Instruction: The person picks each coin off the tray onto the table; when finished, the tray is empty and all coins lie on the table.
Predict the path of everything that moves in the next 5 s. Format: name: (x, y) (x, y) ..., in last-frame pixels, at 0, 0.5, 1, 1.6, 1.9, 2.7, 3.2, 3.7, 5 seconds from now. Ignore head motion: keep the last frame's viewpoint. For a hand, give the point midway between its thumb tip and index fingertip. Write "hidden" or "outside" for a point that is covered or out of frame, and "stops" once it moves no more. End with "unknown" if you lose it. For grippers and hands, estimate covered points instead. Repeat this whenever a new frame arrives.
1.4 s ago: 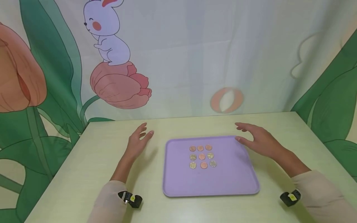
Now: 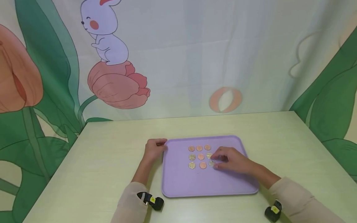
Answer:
silver coin: (212, 164) (212, 164) (212, 165) (213, 164) (214, 164) (215, 162) (220, 153) (227, 145) (255, 141)
right hand: (210, 159) (209, 161) (209, 161) (209, 162) (209, 163) (211, 160) (217, 151) (223, 142) (249, 137)

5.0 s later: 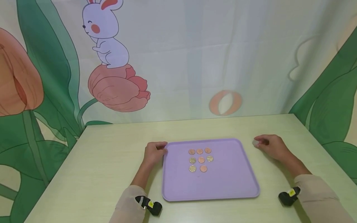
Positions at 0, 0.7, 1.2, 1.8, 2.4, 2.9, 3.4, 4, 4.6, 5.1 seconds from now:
right hand: (249, 140) (248, 140) (248, 139) (248, 138) (228, 139) (209, 143) (207, 153) stops

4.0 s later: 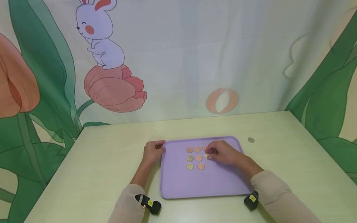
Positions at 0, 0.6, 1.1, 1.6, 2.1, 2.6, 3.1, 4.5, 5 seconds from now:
gold coin: (208, 156) (208, 156) (208, 156) (208, 157) (209, 153) (210, 149) (213, 146) (242, 138) (262, 137)
right hand: (205, 152) (205, 153) (204, 154) (205, 155) (206, 151) (208, 147) (210, 144) (236, 136) (254, 134)

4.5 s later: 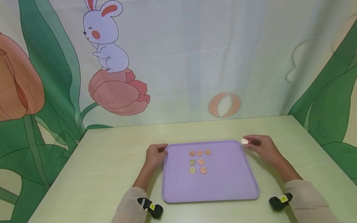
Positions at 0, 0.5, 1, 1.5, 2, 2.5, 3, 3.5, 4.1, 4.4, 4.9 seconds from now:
gold coin: (244, 141) (265, 141) stops
right hand: (239, 139) (256, 138) (258, 140) (256, 141) (256, 140) (256, 140) (256, 140) (257, 140) (257, 140) (250, 139) (236, 136)

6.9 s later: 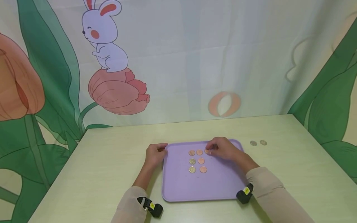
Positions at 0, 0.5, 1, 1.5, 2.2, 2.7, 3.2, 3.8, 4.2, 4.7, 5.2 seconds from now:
copper coin: (208, 151) (208, 151) (208, 150) (209, 151) (210, 148) (217, 142) (226, 139) (232, 138) (239, 138) (248, 137) (267, 137)
right hand: (205, 148) (205, 148) (204, 148) (205, 149) (206, 146) (214, 140) (222, 137) (228, 137) (234, 137) (243, 135) (259, 135)

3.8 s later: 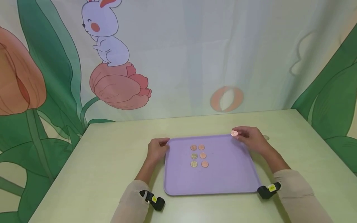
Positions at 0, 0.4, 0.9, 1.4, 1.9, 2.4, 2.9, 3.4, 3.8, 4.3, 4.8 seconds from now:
copper coin: (234, 133) (241, 133) (250, 132) (269, 132) (275, 136) stops
right hand: (230, 133) (236, 133) (245, 131) (262, 131) (268, 133) (269, 133) (269, 133) (257, 131) (235, 133) (218, 140) (205, 154)

